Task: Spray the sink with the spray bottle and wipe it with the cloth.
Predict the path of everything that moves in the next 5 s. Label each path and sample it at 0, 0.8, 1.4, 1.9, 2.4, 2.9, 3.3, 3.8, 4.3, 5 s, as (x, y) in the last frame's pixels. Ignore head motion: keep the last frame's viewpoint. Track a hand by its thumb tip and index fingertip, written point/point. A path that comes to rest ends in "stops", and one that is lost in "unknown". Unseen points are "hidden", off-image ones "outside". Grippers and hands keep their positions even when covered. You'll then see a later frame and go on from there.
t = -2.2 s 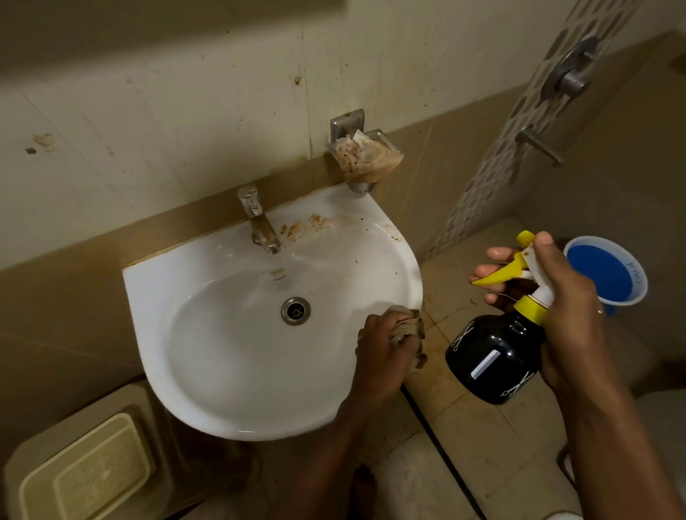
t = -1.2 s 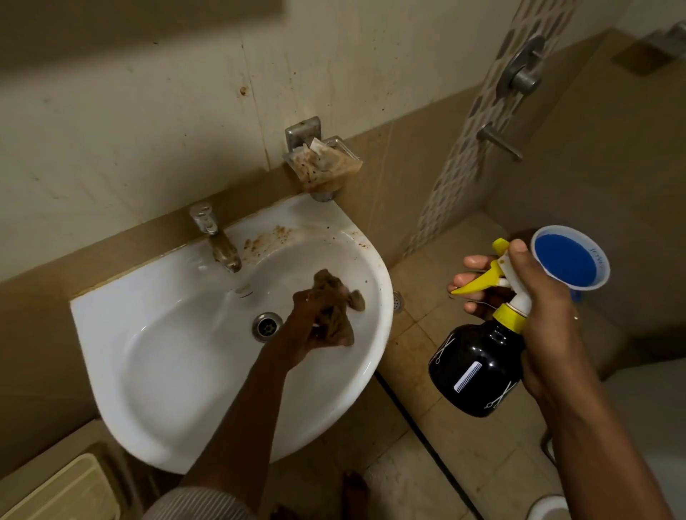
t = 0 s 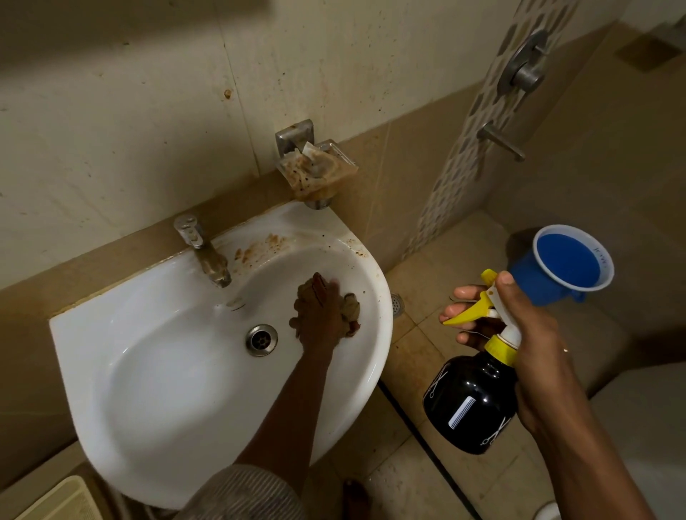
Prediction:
black spray bottle with yellow trigger: (477, 384) (471, 379) (420, 388) (401, 413) (420, 421) (323, 446) outside outside (395, 516) (399, 505)
brown cloth: (337, 307) (394, 330) (258, 475) (257, 360) (353, 376) (143, 510) outside (97, 417) (163, 389) (297, 337)
left hand: (337, 280)/(314, 289) (400, 359)/(394, 326) (236, 514)/(258, 468) (285, 343)/(276, 344) (349, 395)/(358, 373) outside outside (111, 413)/(107, 416) (179, 368)/(165, 378) (302, 330)/(286, 320)
right hand: (506, 275)/(465, 289) (498, 270)/(461, 273) (437, 273)/(402, 293) (407, 305)/(376, 322) (431, 310)/(396, 330) (302, 323)/(276, 352) (228, 482)/(248, 519) (276, 433)/(287, 463) (363, 391)/(362, 434) (379, 396)/(363, 415)

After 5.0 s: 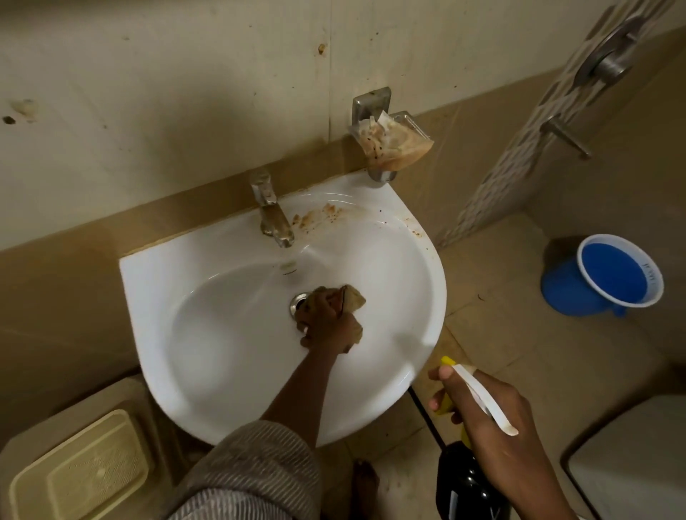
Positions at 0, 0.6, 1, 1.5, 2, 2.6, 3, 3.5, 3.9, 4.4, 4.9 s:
black spray bottle with yellow trigger: (466, 472) (488, 382) (471, 382) (440, 409) (469, 408) (461, 392) (515, 399) (509, 371) (513, 367) (508, 337) (509, 317)
brown cloth: (341, 309) (416, 311) (334, 411) (220, 363) (356, 392) (289, 401) (422, 350) (340, 335) (373, 349) (443, 326) (336, 200)
left hand: (348, 302)/(332, 291) (410, 319)/(411, 301) (319, 433)/(323, 409) (257, 369)/(242, 368) (377, 405)/(361, 373) (326, 391)/(314, 388) (446, 369)/(429, 336) (358, 327)/(354, 329) (387, 334)/(374, 370) (433, 334)/(435, 314) (357, 212)/(327, 187)
right hand: (451, 366)/(428, 384) (488, 289)/(462, 306) (468, 282)/(442, 297) (430, 300)/(406, 317) (466, 298)/(435, 315) (463, 283)/(433, 302) (530, 287)/(493, 310) (525, 259)/(489, 280) (528, 259)/(491, 279) (533, 233)/(494, 253) (545, 220)/(482, 242)

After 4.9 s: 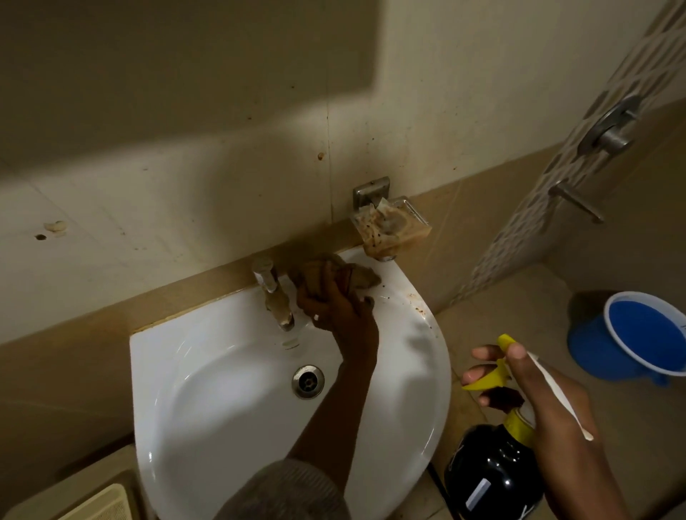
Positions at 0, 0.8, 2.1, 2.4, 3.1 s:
black spray bottle with yellow trigger: (498, 459) (478, 422) (497, 431) (480, 416) (472, 414)
brown cloth: (338, 279) (385, 278) (331, 274) (381, 277) (430, 461)
left hand: (358, 290)/(329, 266) (404, 292)/(386, 274) (350, 290)/(328, 277) (396, 293)/(386, 271) (428, 459)/(424, 446)
right hand: (528, 359)/(473, 357) (481, 325)/(455, 344) (510, 330)/(476, 357) (495, 323)/(462, 350) (489, 317)/(455, 342)

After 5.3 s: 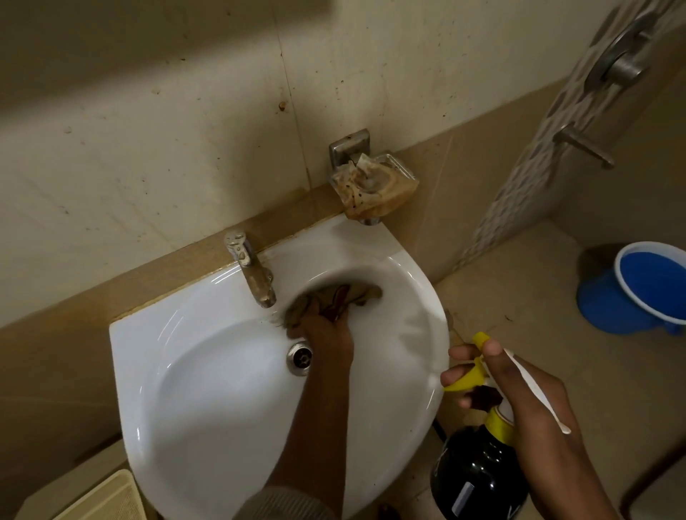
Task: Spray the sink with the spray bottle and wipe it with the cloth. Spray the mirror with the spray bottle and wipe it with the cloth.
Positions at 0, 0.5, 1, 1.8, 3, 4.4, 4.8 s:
black spray bottle with yellow trigger: (482, 461) (539, 476) (519, 493) outside hidden hidden hidden
brown cloth: hidden (408, 267) (410, 441) (88, 487) hidden hidden hidden
right hand: (524, 479)/(465, 470) (577, 345)/(508, 363) (539, 351)/(496, 371) (415, 372)/(371, 397) unknown

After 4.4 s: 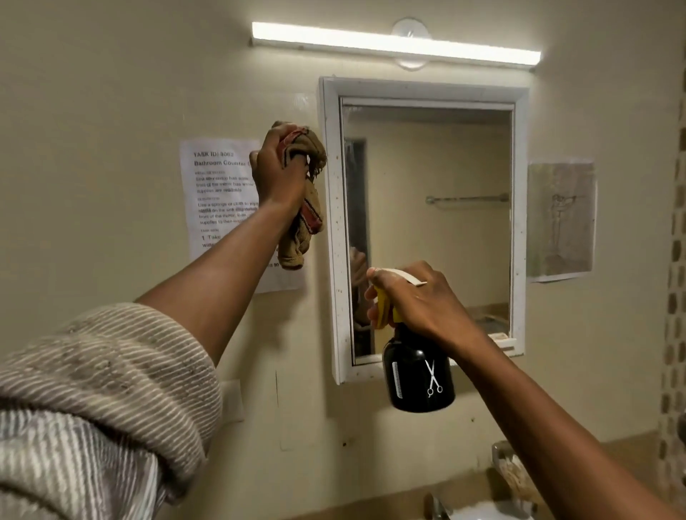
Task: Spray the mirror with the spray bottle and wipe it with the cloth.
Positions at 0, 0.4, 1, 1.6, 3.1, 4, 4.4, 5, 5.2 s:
black spray bottle with yellow trigger: (416, 356) (431, 452) (436, 350) (414, 324) (444, 360) (471, 360) (484, 368) (417, 284) (399, 223)
brown cloth: (303, 188) (301, 210) (349, 120) (342, 194) (319, 301) (326, 375) (349, 413) (312, 253) (314, 139)
left hand: (296, 159)/(298, 131) (295, 172)/(289, 150) (340, 117)/(348, 78) (346, 215)/(350, 178) (323, 287)/(316, 260) (341, 367)/(322, 345) (338, 408)/(343, 411) (307, 206)/(304, 195) (315, 125)/(304, 106)
right hand: (376, 277)/(373, 306) (384, 339)/(378, 373) (408, 242)/(387, 270) (403, 224)/(380, 253) (432, 246)/(405, 273) (460, 248)/(430, 276) (476, 251)/(442, 281) (404, 172)/(384, 206) (394, 116)/(381, 151)

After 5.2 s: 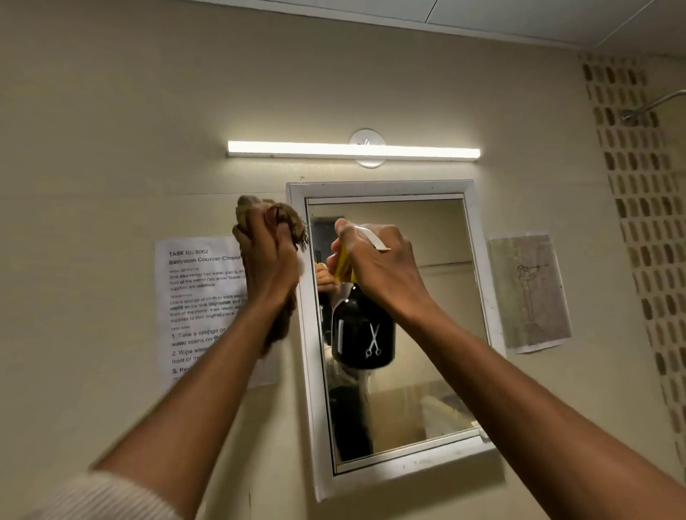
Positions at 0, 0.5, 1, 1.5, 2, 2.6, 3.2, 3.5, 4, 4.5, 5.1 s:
black spray bottle with yellow trigger: (361, 316) (420, 283) (502, 281) (507, 297) (528, 315) (611, 318) (602, 342) (623, 358) (672, 388) outside outside
brown cloth: (281, 236) (300, 198) (328, 193) (362, 194) (420, 194) (469, 196) (497, 299) (500, 368) (595, 519) outside (370, 501)
left hand: (280, 224)/(270, 209) (302, 197)/(295, 171) (326, 194)/(324, 169) (368, 192)/(360, 174) (425, 199)/(422, 179) (485, 201)/(480, 191) (515, 307)/(513, 290) (520, 383)/(516, 367) (587, 491)/(587, 489) (480, 505)/(498, 509) (348, 468)/(358, 462)
right hand: (346, 220)/(339, 249) (418, 197)/(409, 222) (502, 201)/(491, 222) (496, 208)/(482, 236) (518, 233)/(501, 257) (588, 233)/(569, 259) (576, 252)/(555, 277) (591, 264)/(571, 289) (626, 280)/(602, 307) (574, 410)/(572, 447) (497, 473)/(495, 509)

